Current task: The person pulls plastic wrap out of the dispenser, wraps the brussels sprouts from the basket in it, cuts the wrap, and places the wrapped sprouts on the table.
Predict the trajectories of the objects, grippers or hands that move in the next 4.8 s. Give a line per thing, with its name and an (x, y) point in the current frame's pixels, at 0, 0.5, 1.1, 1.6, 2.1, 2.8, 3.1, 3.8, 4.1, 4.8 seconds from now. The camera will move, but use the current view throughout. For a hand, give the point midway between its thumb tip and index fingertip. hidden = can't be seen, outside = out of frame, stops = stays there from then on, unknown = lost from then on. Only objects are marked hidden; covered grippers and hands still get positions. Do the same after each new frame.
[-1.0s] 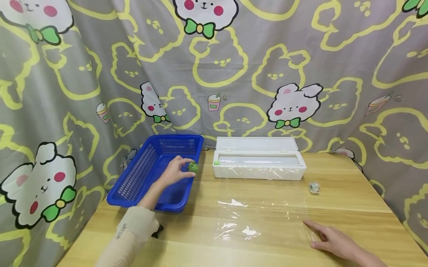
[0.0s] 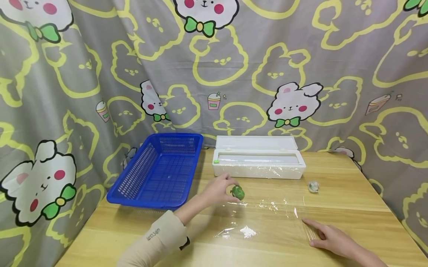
green brussels sprout: (237, 193) (254, 213) (258, 218) stops
left hand: (240, 196) (258, 217) (261, 225) (261, 225) (260, 225) (243, 221) (224, 232) (220, 235) (219, 237) (223, 236)
right hand: (307, 233) (307, 233) (307, 234) (307, 233) (307, 233) (307, 233) (307, 234) (314, 230) (312, 245) (312, 235)

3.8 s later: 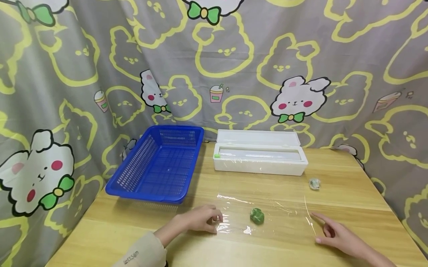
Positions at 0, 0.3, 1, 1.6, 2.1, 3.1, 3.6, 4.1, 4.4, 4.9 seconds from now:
left hand: (219, 230) (218, 232) (222, 230) (219, 218) (219, 210) (219, 208) (219, 214) stops
right hand: (314, 228) (312, 242) (311, 232) (311, 225) (310, 223) (313, 226) (309, 225) (309, 226) (300, 218) (260, 215)

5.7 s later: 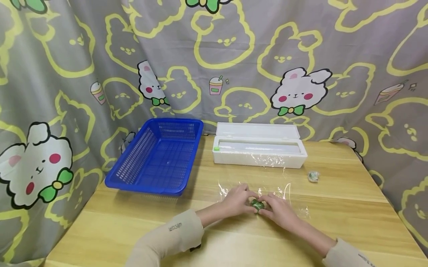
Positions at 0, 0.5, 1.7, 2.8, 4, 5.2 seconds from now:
green brussels sprout: (257, 206) (257, 205) (258, 200) (257, 197) (257, 191) (257, 184)
clear plastic wrap sheet: (261, 194) (261, 192) (261, 188) (260, 186) (259, 182) (259, 177)
left hand: (259, 207) (258, 206) (258, 202) (256, 192) (255, 190) (255, 185)
right hand: (259, 209) (259, 207) (261, 200) (260, 198) (259, 192) (258, 186)

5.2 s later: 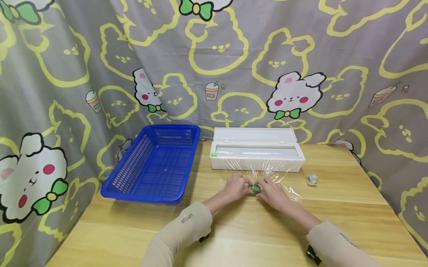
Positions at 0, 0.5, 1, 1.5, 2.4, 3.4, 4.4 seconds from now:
green brussels sprout: (255, 189) (252, 184) (251, 182) (252, 181) (251, 177) stops
clear plastic wrap sheet: (257, 182) (255, 177) (257, 175) (257, 174) (255, 171) (252, 173) (247, 176)
left hand: (254, 191) (253, 187) (252, 187) (252, 184) (250, 178) (244, 175) (220, 151)
right hand: (257, 191) (255, 186) (254, 183) (254, 183) (254, 176) stops

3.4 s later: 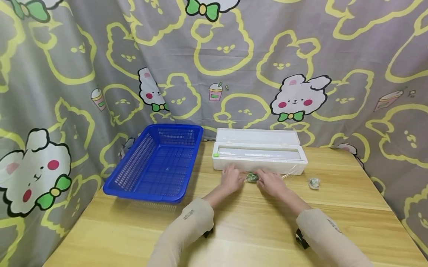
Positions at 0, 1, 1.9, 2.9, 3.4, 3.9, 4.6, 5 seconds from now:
clear plastic wrap sheet: (256, 174) (251, 177) (244, 173) stops
light green slide cutter: (215, 154) (215, 154) (215, 154) (216, 155) (217, 154) (219, 154) (223, 154) (228, 155)
left hand: (246, 176) (222, 152) stops
right hand: (257, 179) (255, 178) (235, 161) (217, 156) (220, 156) (222, 156) (227, 156) (231, 156)

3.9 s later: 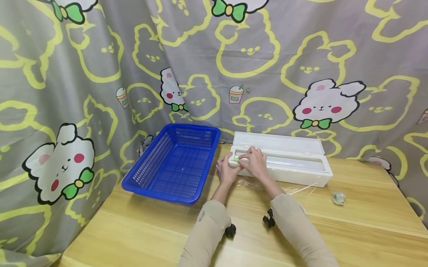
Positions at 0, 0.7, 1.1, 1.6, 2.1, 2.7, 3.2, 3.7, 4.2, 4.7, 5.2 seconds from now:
clear plastic wrap sheet: (281, 187) (281, 187) (281, 187) (281, 187) (281, 187) (281, 187) (281, 187) (286, 196) (287, 200) (286, 204) (284, 201)
light green slide cutter: (236, 159) (240, 159) (245, 160) (256, 162) (294, 167) (323, 169) (328, 170) stops
left hand: (239, 159) (240, 159) (239, 159) (239, 160) (238, 159) (239, 160) (239, 159) (246, 164) (245, 170) (242, 178) (241, 183)
right hand: (239, 161) (244, 161) (248, 162) (259, 163) (298, 168) (329, 171) (330, 170) (318, 175) (319, 183) (318, 193) (312, 199)

